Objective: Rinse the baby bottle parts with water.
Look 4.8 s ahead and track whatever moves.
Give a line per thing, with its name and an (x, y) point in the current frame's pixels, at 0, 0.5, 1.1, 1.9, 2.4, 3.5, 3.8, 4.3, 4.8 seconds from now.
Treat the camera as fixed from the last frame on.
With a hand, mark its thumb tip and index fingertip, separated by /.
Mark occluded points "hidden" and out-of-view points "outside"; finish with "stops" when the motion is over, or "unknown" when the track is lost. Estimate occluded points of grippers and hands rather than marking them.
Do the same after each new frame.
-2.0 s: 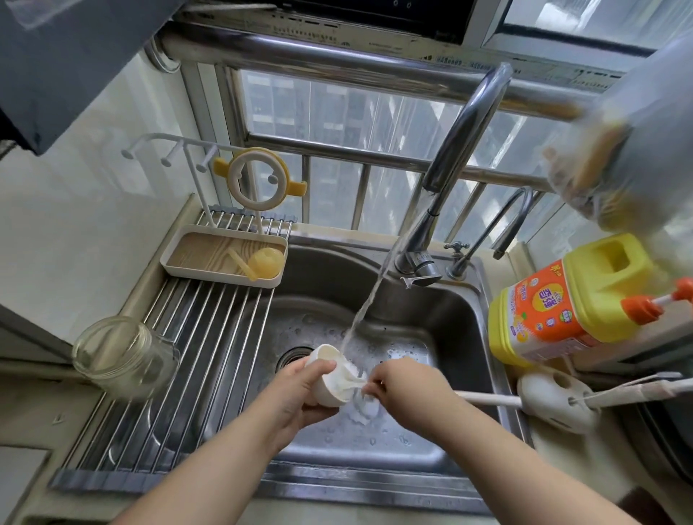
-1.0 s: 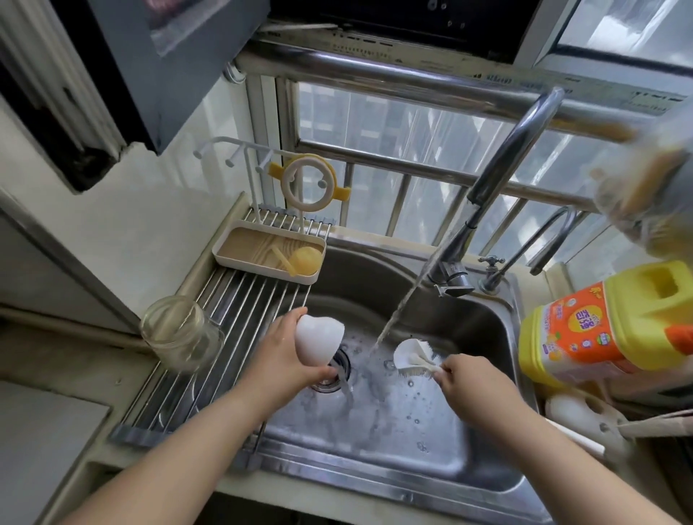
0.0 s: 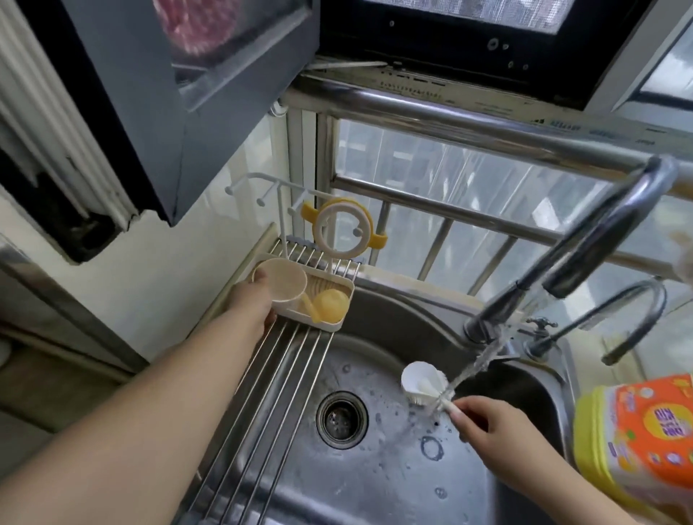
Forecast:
white long-handled bottle brush: (444, 403) (442, 401) (420, 425) (405, 444) (484, 453) (456, 462) (457, 457) (442, 484) (441, 474)
clear glass baby bottle: hidden hidden (176, 383) (198, 368) (368, 427) (390, 447) (379, 460) (381, 456) (379, 439)
left hand: (260, 266)/(267, 284) (266, 278)/(265, 280) (215, 406)/(204, 397) (233, 388)/(177, 362) (390, 480)/(377, 399) (410, 489)/(384, 434) (408, 467)/(381, 435) (402, 455)/(393, 458) (396, 458)/(382, 433)
right hand: (443, 412)/(441, 422) (439, 404)/(435, 415) (418, 430)/(422, 451) (401, 446)/(403, 466) (482, 454)/(477, 473) (457, 467)/(446, 463) (457, 463)/(447, 456) (446, 485)/(440, 500) (444, 473)/(434, 481)

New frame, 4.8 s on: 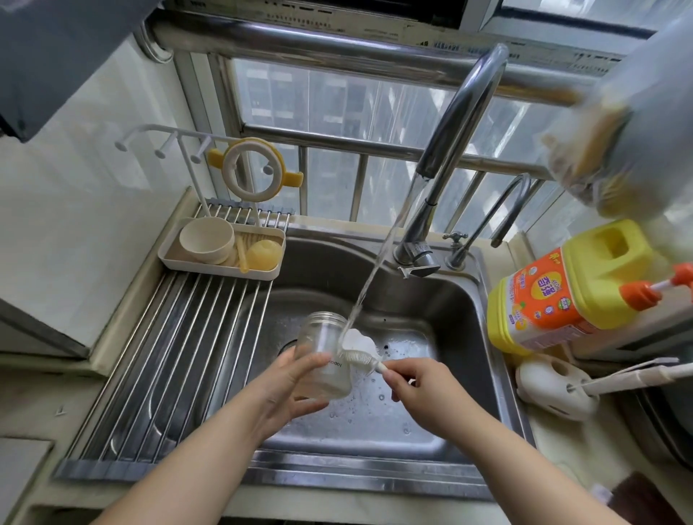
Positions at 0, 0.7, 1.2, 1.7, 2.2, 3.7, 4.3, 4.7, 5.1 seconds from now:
white long-handled bottle brush: (379, 367) (384, 374) (370, 358) (379, 350) (386, 375) (378, 383) (365, 377) (375, 371) (397, 369)
clear glass baby bottle: (324, 355) (323, 344) (336, 371) (334, 361) (330, 375) (317, 370) (323, 371) (331, 372) (332, 370)
left hand: (336, 361)/(327, 351) (347, 362)/(311, 331) (353, 379)/(317, 347) (347, 380)/(317, 339) (346, 399)/(317, 345) (337, 384)/(307, 337) (341, 399)/(314, 340) (346, 402)/(318, 336) (355, 402)/(314, 321)
right hand: (380, 364)/(375, 375) (387, 372)/(383, 389) (375, 362)/(361, 360) (378, 351)/(368, 358) (386, 374)/(396, 397) (376, 381)/(395, 409) (363, 375)/(366, 393) (374, 370)/(389, 398) (395, 368)/(393, 393)

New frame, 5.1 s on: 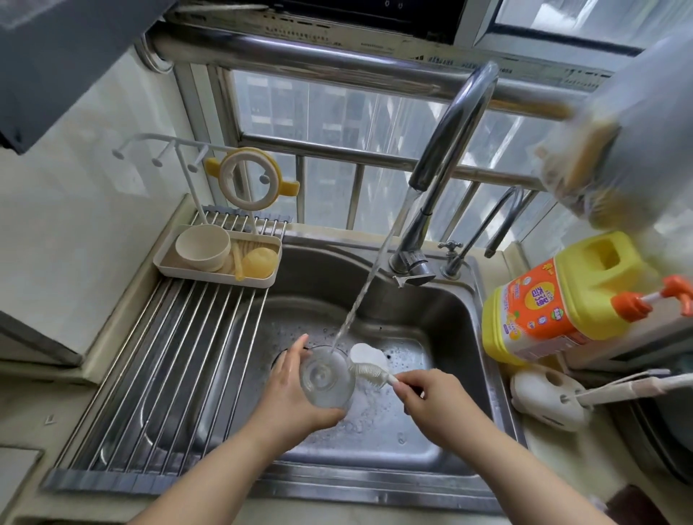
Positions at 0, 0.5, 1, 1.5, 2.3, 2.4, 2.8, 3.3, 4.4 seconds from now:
white long-handled bottle brush: (391, 379) (398, 385) (372, 371) (392, 358) (360, 370) (372, 368) (369, 349) (380, 343) (373, 350)
clear glass baby bottle: (326, 379) (318, 384) (316, 395) (319, 382) (315, 383) (316, 383) (314, 372) (321, 360) (330, 356)
left hand: (349, 412)/(309, 329) (329, 394)/(296, 344) (324, 435)/(299, 384) (336, 416)/(316, 360) (328, 420)/(316, 349) (326, 418)/(314, 349) (326, 408)/(310, 347) (334, 394)/(311, 341) (343, 391)/(320, 332)
right hand: (390, 378)/(387, 402) (390, 389)/(403, 414) (354, 374)/(353, 387) (385, 363)/(377, 381) (357, 366)/(371, 362) (377, 361)/(390, 358) (371, 337)/(382, 335) (385, 330)/(395, 333) (378, 336)/(390, 337)

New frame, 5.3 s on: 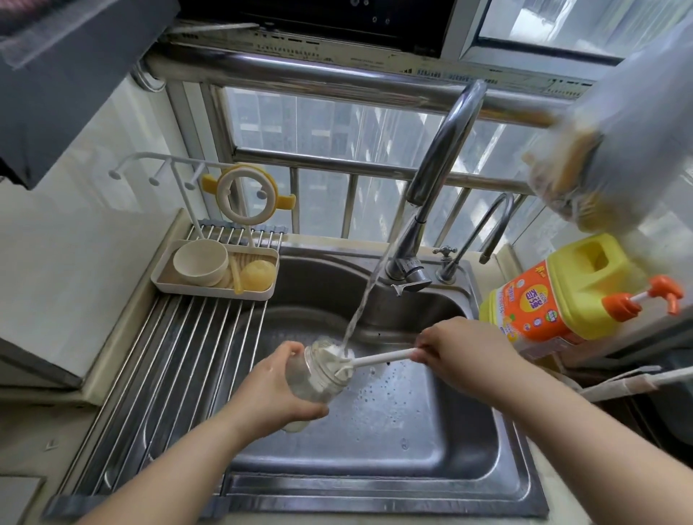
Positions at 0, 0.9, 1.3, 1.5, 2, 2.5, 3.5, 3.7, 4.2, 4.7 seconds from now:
white long-handled bottle brush: (393, 356) (365, 376) (388, 361) (375, 372) (364, 371) (390, 362) (369, 387) (387, 371) (375, 364) (387, 349)
clear glass baby bottle: (317, 372) (326, 379) (317, 379) (326, 379) (325, 373) (321, 381) (323, 386) (328, 383) (321, 376) (326, 384)
left hand: (331, 407)/(312, 344) (328, 406)/(319, 347) (331, 417)/(317, 356) (339, 414)/(321, 350) (334, 399)/(307, 339) (333, 414)/(310, 355) (331, 429)/(318, 355) (333, 422)/(317, 354) (331, 415)/(310, 349) (337, 422)/(325, 362)
right hand: (401, 342)/(411, 343) (369, 365)/(388, 380) (394, 347)/(404, 350) (381, 356)/(393, 356) (368, 361)/(385, 372) (394, 349)/(408, 351) (375, 377)/(387, 378) (388, 357)/(401, 358) (379, 350)/(388, 352) (394, 341)/(391, 337)

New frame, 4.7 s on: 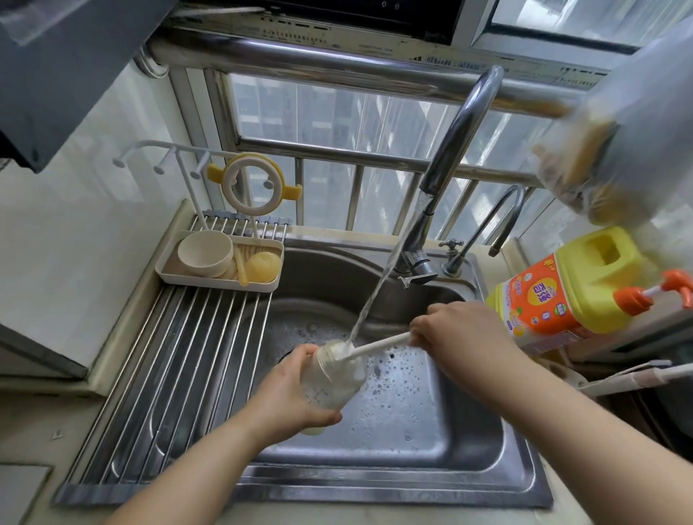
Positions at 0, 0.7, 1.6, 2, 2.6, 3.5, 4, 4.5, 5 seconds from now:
white long-handled bottle brush: (395, 341) (376, 381) (388, 353) (375, 353) (383, 372) (430, 346) (433, 341) (412, 306) (361, 263)
clear glass baby bottle: (332, 376) (327, 383) (328, 370) (338, 376) (332, 380) (328, 376) (332, 374) (312, 377) (313, 379)
chrome faucet handle: (417, 274) (417, 274) (417, 274) (417, 274) (417, 274) (417, 274) (417, 274) (417, 274) (416, 254)
left hand: (344, 414)/(331, 354) (338, 418)/(316, 339) (343, 407)/(319, 340) (349, 417)/(335, 349) (340, 401)/(322, 334) (342, 416)/(321, 348) (354, 414)/(328, 348) (330, 412)/(303, 348) (338, 418)/(307, 350)
right hand: (402, 333)/(399, 329) (381, 371)/(391, 378) (392, 339)/(398, 339) (392, 358)/(391, 356) (388, 359)/(402, 369) (452, 343)/(461, 354) (452, 351)/(454, 363) (425, 313)/(428, 308) (382, 270)/(385, 266)

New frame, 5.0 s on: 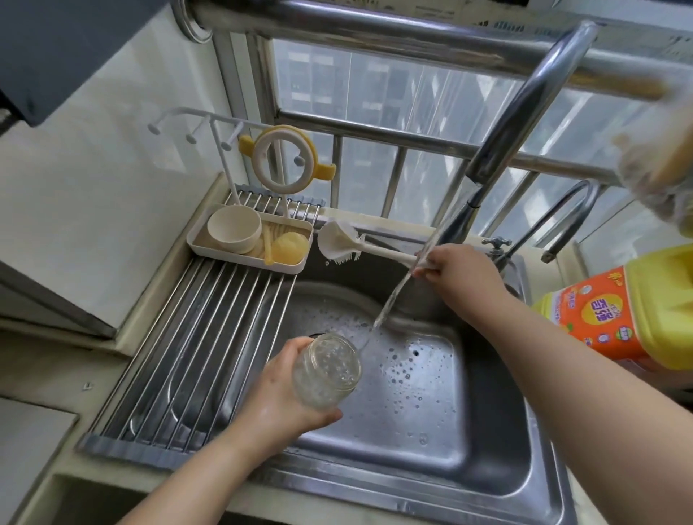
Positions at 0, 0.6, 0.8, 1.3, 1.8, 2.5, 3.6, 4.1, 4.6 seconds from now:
white long-handled bottle brush: (392, 254) (417, 301) (422, 333) (426, 355) (413, 362) (414, 364) (417, 279) (411, 258) (415, 264)
clear glass baby bottle: (326, 371) (334, 372) (340, 376) (329, 366) (326, 366) (326, 367) (333, 355) (364, 347) (370, 341)
chrome faucet handle: (455, 250) (454, 273) (454, 273) (454, 273) (454, 273) (454, 273) (449, 265) (448, 253) (450, 257)
left hand: (348, 416)/(323, 340) (352, 424)/(337, 348) (353, 424)/(340, 346) (335, 409)/(326, 322) (335, 404)/(330, 336) (320, 392)/(326, 329) (346, 405)/(333, 325) (379, 391)/(359, 320) (389, 380)/(365, 310)
right hand: (414, 265)/(418, 260) (431, 309)/(426, 305) (439, 343)/(432, 342) (445, 366)/(438, 367) (430, 375)/(426, 375) (431, 376)/(424, 376) (423, 294)/(430, 261) (425, 275)/(423, 276) (427, 281)/(426, 280)

